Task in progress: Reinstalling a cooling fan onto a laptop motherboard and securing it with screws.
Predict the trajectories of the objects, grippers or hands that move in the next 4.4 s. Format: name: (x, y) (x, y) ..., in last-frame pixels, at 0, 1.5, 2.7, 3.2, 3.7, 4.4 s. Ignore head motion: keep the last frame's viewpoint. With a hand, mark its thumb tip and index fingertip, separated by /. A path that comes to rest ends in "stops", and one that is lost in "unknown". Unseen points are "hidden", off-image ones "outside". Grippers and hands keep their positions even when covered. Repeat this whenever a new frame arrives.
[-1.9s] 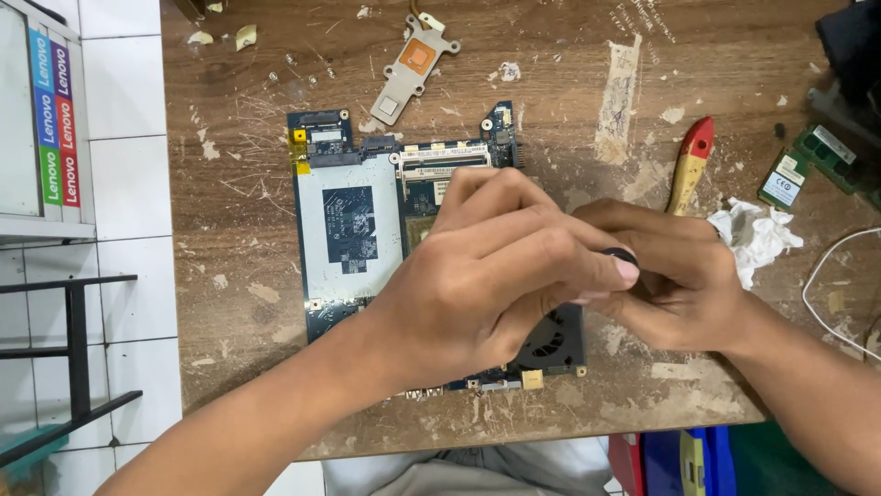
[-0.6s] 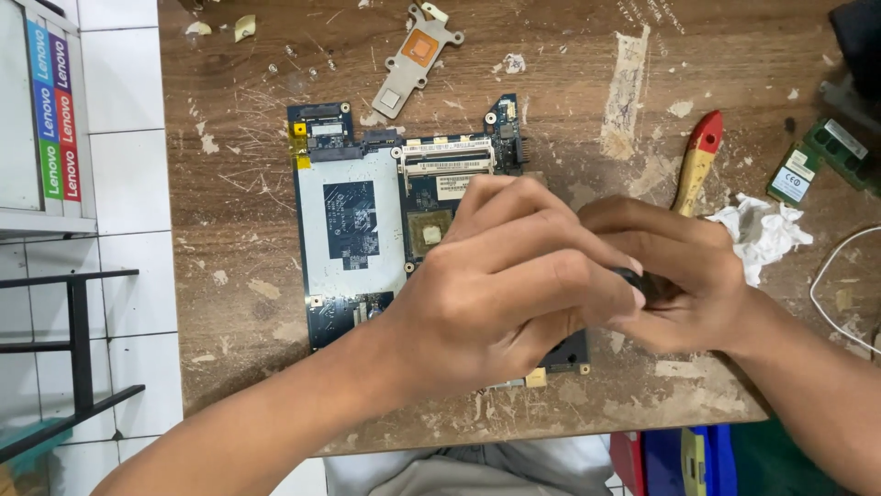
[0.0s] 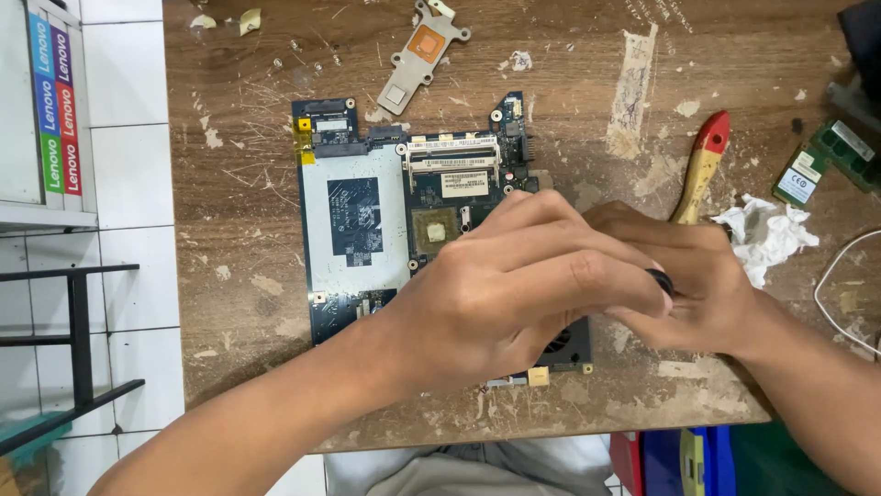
orange and black screwdriver: (657, 282) (631, 287) (641, 303) (619, 294) (637, 284) (623, 290)
left hand: (618, 285)/(653, 294) (632, 303)/(643, 304) (646, 319)/(651, 315) (642, 317)/(640, 314) (634, 301)/(663, 302) (644, 329)/(666, 310)
right hand: (589, 304)/(583, 282) (605, 313)/(587, 270) (599, 306)/(597, 290) (595, 315)/(600, 281) (595, 302)/(614, 281) (588, 311)/(603, 279)

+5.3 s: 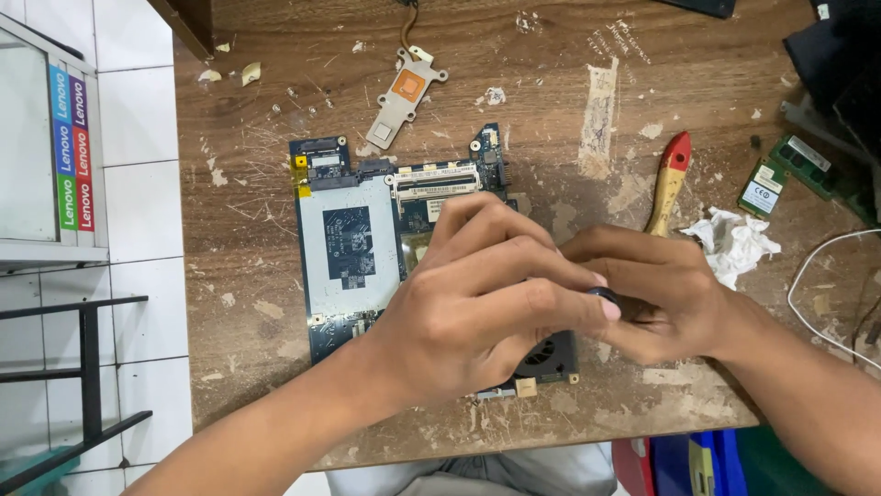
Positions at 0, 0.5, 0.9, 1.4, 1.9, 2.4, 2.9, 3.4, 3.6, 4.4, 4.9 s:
orange and black screwdriver: (600, 296) (669, 220) (691, 224) (692, 242) (690, 245) (707, 251) (716, 256) (713, 262) (713, 262) (709, 259) (709, 256)
left hand: (585, 305)/(605, 307) (548, 278)/(580, 242) (577, 317)/(582, 284) (573, 299)/(575, 290) (577, 301)/(569, 294) (560, 293)/(557, 287) (550, 268)/(554, 267) (548, 262)/(552, 270) (547, 260)/(551, 269) (546, 257)/(545, 266) (554, 269)/(544, 267)
right hand: (575, 315)/(571, 293) (631, 248)/(642, 225) (674, 230)/(688, 213) (676, 257)/(685, 232) (680, 272)/(681, 238) (717, 268)/(718, 227) (722, 271)/(758, 233) (711, 271)/(754, 240) (707, 273)/(751, 242) (697, 270)/(742, 243) (691, 258)/(730, 233)

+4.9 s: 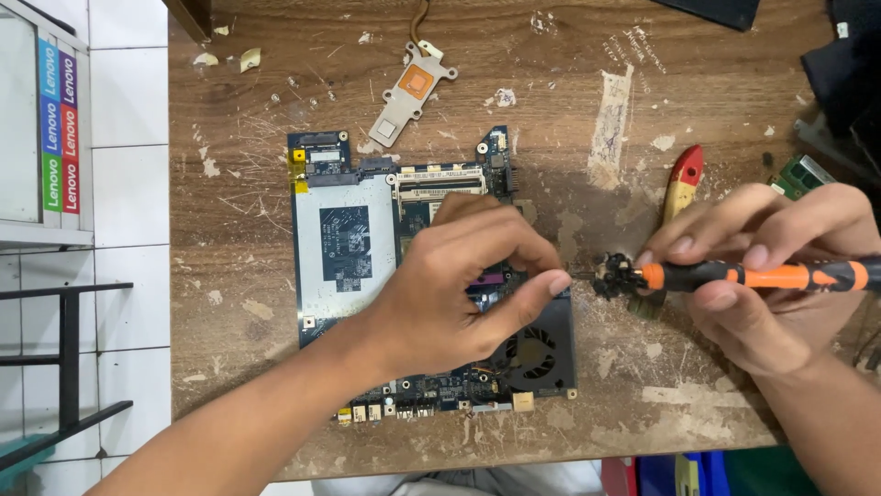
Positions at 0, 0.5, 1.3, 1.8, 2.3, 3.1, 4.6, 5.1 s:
orange and black screwdriver: (727, 276) (712, 257) (603, 392) (585, 414) (610, 431) hidden (573, 389) (562, 396)
left hand: (567, 283)/(555, 280) (571, 304)/(539, 284) (521, 284)/(516, 278) (518, 297)/(519, 284) outside/(646, 456) (604, 447)/(631, 431) (609, 430)/(600, 402) (605, 447)/(580, 411)
right hand: (707, 277)/(751, 253) (686, 279)/(705, 231) (568, 432)/(562, 384) (533, 443)/(533, 400) (588, 404)/(580, 373) (572, 410)/(557, 377) (554, 424)/(538, 377) (548, 422)/(553, 383)

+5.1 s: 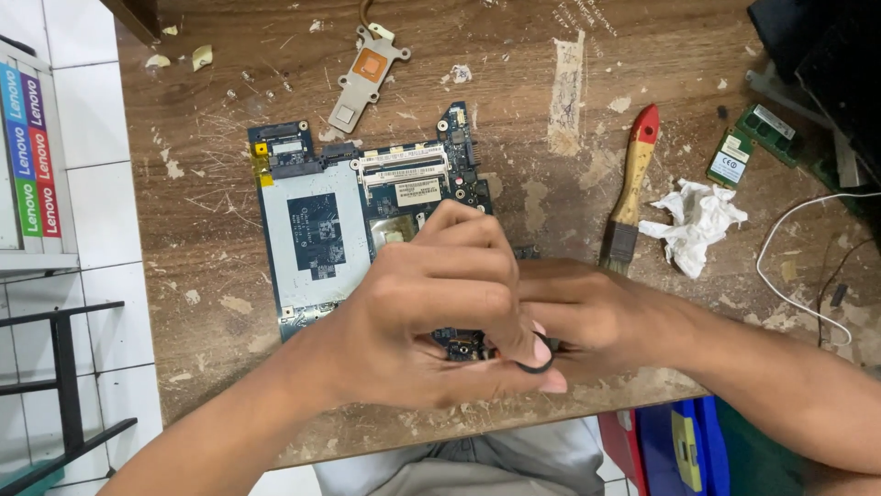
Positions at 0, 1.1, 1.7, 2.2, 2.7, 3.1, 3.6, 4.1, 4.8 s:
orange and black screwdriver: (527, 353) (543, 375) (553, 376) (569, 400) (579, 392) (537, 369) (545, 373) (511, 245) (472, 227)
crumpled white tissue: (697, 223) (697, 223) (697, 223) (697, 223) (697, 223) (697, 223) (697, 223) (691, 241) (683, 264)
left hand: (562, 391)/(538, 362) (551, 418)/(550, 409) (558, 415)/(551, 405) (545, 409)/(543, 421) (538, 421)/(558, 421) (541, 409)/(557, 386) (529, 402)/(560, 382) (536, 272)/(550, 230) (477, 286)/(501, 215)
right hand: (519, 381)/(525, 346) (527, 406)/(529, 366) (525, 401)/(535, 368) (546, 392)/(552, 369) (553, 405)/(553, 366) (541, 388)/(536, 354) (536, 385)/(531, 357) (570, 264)/(592, 232) (672, 239)/(665, 234)

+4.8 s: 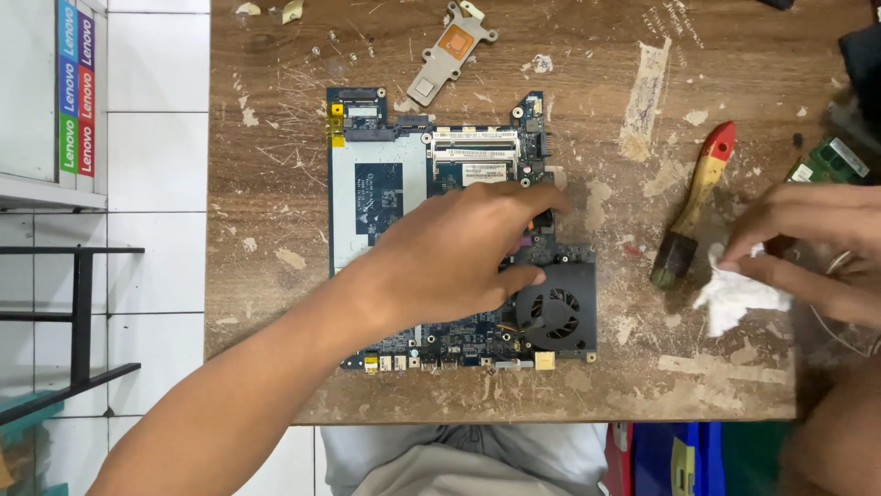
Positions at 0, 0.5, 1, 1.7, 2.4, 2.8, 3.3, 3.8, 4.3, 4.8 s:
orange and black screwdriver: (538, 223) (533, 230) (529, 225) (526, 234) stops
crumpled white tissue: (741, 292) (569, 304) (574, 306) (527, 304) (558, 317) (544, 323) (552, 350) (607, 331) (612, 309) (610, 332)
left hand: (535, 282)/(569, 216) (526, 294)/(551, 241) (531, 294)/(553, 231) (510, 267)/(541, 250) (510, 265)/(540, 253) (508, 264)/(539, 254) (507, 265)/(542, 249) (516, 271)/(543, 248) (534, 288)/(544, 248) (534, 290)/(546, 249)
right hand: (729, 266)/(723, 260) (586, 291)/(568, 290) (596, 331)/(584, 313) (543, 321)/(536, 308) (570, 335)/(571, 338) (559, 335)/(559, 338) (559, 361)/(565, 350) (591, 340)/(592, 334) (589, 322)/(587, 316) (592, 341)/(588, 332)

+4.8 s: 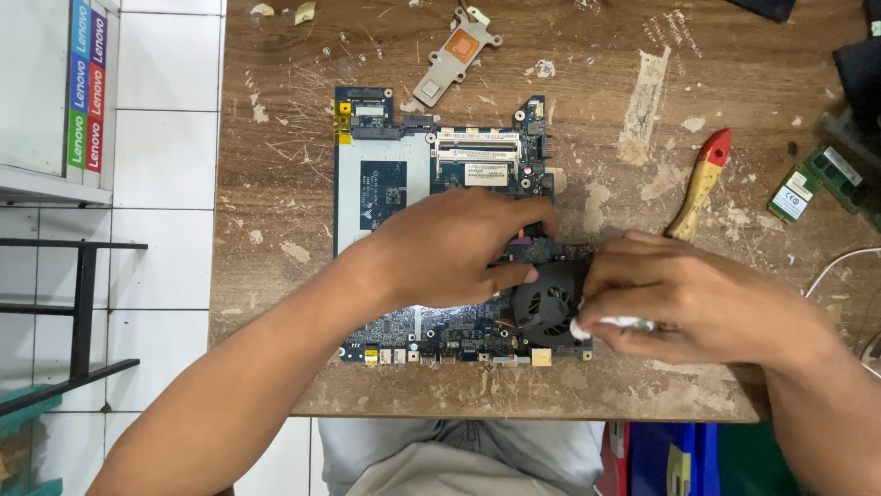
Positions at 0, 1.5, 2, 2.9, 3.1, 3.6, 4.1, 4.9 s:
crumpled white tissue: (606, 325) (559, 303) (544, 299) (557, 346) (576, 326) (572, 317) (520, 294) (527, 343)
left hand: (532, 283)/(544, 244) (506, 254)/(536, 244) stops
right hand: (588, 335)/(584, 326) (569, 323)/(561, 322) (553, 323)/(551, 316) (570, 367)/(570, 353) (591, 348)/(586, 333) (585, 326)/(580, 320) (542, 295)/(536, 293) (544, 350)/(543, 348)

